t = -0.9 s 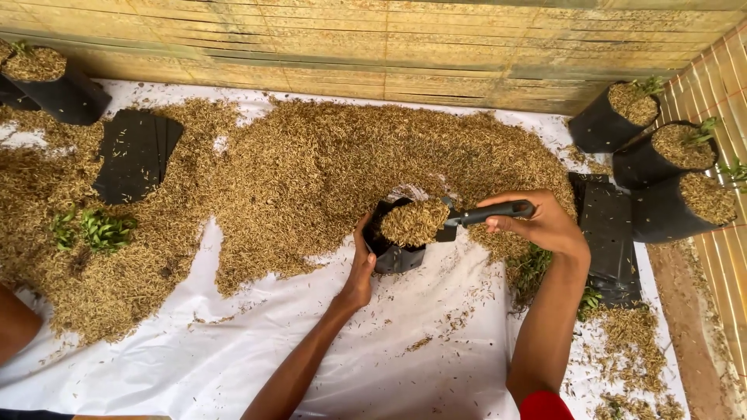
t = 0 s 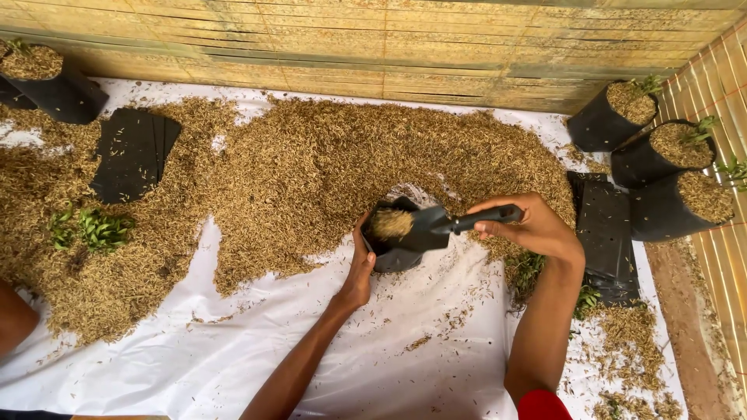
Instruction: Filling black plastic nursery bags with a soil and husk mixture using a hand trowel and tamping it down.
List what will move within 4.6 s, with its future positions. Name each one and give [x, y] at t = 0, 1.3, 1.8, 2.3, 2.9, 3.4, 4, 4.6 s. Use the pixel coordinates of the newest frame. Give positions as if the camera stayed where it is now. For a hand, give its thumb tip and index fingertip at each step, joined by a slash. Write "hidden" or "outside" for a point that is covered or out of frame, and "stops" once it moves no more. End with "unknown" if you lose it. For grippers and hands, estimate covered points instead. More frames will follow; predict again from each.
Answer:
black hand trowel: [453, 224] [427, 226] [409, 218] [399, 223] [418, 230] [413, 235] [440, 238] [445, 254]
open black plastic nursery bag: [392, 240] [411, 257] stops
left hand: [377, 248]/[374, 210] [382, 215]/[404, 210] [386, 214]/[398, 213] [390, 222]/[402, 225] [394, 224]/[406, 224] [401, 225]/[418, 232] [408, 220]/[417, 225] [399, 216]/[418, 219]
right hand: [485, 229]/[468, 210] [414, 198]/[427, 231] [381, 204]/[398, 230] [376, 218]/[388, 237] [382, 221]/[395, 251] [391, 221]/[406, 245] [420, 216]/[432, 248] [435, 233]/[443, 269]

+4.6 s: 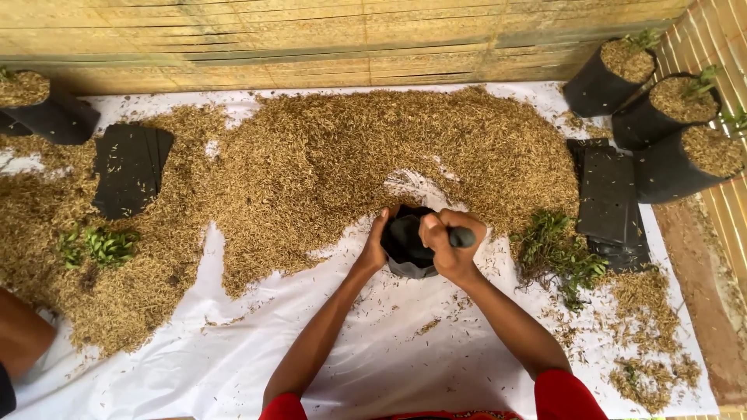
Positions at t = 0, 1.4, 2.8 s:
right hand: [424, 215]/[436, 250] [441, 219]/[447, 253] [435, 228]/[439, 257]

